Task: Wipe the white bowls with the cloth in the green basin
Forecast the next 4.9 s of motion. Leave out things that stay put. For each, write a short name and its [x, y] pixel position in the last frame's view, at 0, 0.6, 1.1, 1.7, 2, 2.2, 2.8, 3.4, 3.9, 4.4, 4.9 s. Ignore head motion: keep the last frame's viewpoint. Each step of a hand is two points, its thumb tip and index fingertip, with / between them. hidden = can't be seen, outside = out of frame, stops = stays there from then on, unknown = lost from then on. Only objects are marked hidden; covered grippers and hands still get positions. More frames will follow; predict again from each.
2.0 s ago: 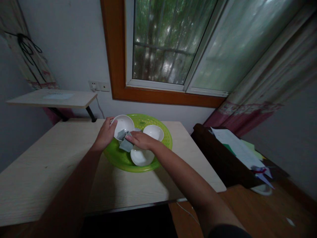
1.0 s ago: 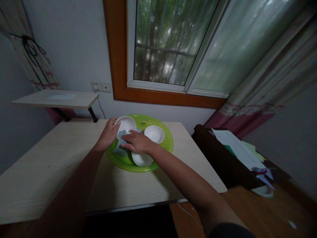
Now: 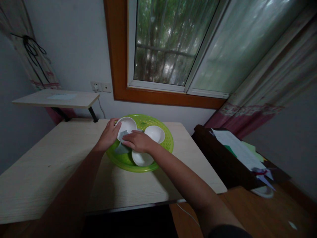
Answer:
white bowl: [126, 128] [126, 129] [127, 130] [125, 127] [125, 126] [125, 126] [126, 126] [121, 135] [128, 127] stops
gray-blue cloth: [123, 141] [128, 136] [127, 136] [128, 137] [122, 143] [125, 139] [128, 136] [128, 133] [135, 128] [126, 137] [134, 128]
left hand: [119, 123]/[119, 119] [120, 123]/[120, 121] [122, 124]/[123, 122] [118, 121]/[118, 119] [117, 121]/[115, 117] [117, 121]/[115, 117] [119, 126]/[118, 118] [125, 121]/[124, 121] [128, 117]/[129, 120] [125, 115]/[126, 117] [125, 115]/[128, 117]
right hand: [123, 144]/[123, 141] [125, 141]/[128, 135] [125, 142]/[126, 135] [124, 140]/[130, 137] [125, 147]/[122, 137] [129, 141]/[127, 135] [131, 138]/[128, 136] [132, 138]/[131, 137] [136, 134]/[136, 135] [125, 143]/[126, 134] [128, 138]/[134, 133]

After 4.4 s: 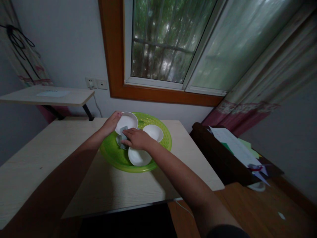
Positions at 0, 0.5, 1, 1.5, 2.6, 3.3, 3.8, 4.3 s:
gray-blue cloth: [123, 136] [131, 126] [121, 138] [130, 126] [126, 131] [130, 127] [133, 121] [124, 129]
right hand: [122, 142]/[123, 133] [125, 136]/[131, 131] [120, 140]/[123, 135] [124, 136]/[132, 132] [122, 140]/[127, 136] [132, 134]/[132, 132] [133, 130]/[134, 130] [121, 143]/[120, 131]

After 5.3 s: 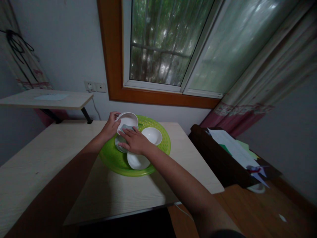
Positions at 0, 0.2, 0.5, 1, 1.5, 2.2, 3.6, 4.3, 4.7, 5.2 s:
gray-blue cloth: [125, 129] [128, 128] [131, 126] [126, 128] [129, 127] [127, 130] [132, 125] [131, 127] [125, 132] [129, 129]
right hand: [120, 145]/[119, 132] [122, 141]/[125, 132] [122, 141]/[128, 130] [121, 143]/[122, 132] [121, 143]/[126, 131] [121, 142]/[124, 133] [124, 140]/[127, 131] [123, 141]/[127, 131] [120, 145]/[122, 134] [125, 142]/[125, 131]

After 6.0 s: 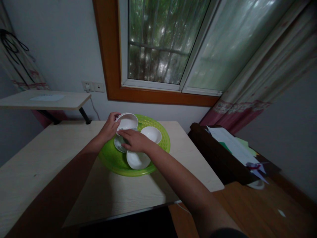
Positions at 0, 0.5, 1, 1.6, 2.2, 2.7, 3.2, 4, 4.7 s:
gray-blue cloth: [121, 133] [128, 131] [127, 136] [134, 128] [135, 126] [127, 129] [127, 129] [123, 134] [122, 135]
right hand: [123, 145]/[118, 133] [127, 139]/[125, 134] [127, 135]/[125, 134] [134, 130]/[133, 129] [136, 127]/[134, 124] [123, 139]/[127, 138] [121, 141]/[125, 137] [120, 142]/[118, 138] [119, 144]/[116, 136]

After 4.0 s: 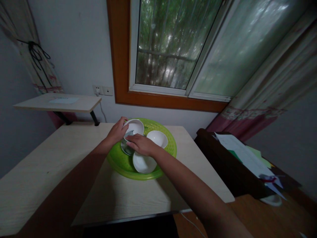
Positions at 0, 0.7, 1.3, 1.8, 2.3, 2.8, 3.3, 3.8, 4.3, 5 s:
gray-blue cloth: [130, 137] [129, 137] [134, 135] [129, 138] [134, 135] [135, 135] [130, 138] [137, 128] [128, 140] [131, 137]
right hand: [127, 144]/[125, 140] [126, 147]/[123, 138] [128, 144]/[133, 142] [126, 147]/[124, 139] [130, 142]/[133, 143] [130, 143]/[133, 143] [127, 146]/[124, 138] [131, 139]/[136, 136] [128, 143]/[125, 137] [128, 145]/[126, 137]

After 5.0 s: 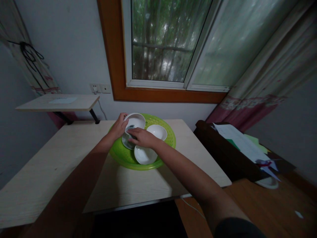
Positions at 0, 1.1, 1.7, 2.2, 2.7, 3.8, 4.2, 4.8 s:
white bowl: [134, 123] [130, 128] [136, 116] [135, 122] [135, 119] stops
gray-blue cloth: [132, 132] [136, 126] [126, 134] [138, 119] [128, 136] [133, 135] [138, 121] [133, 130]
right hand: [129, 140]/[127, 133] [138, 134]/[137, 134] [132, 132]/[127, 122] [140, 127]/[138, 123] [132, 132]/[128, 128] [138, 132]/[132, 129] [140, 128]/[139, 127] [131, 135]/[130, 128]

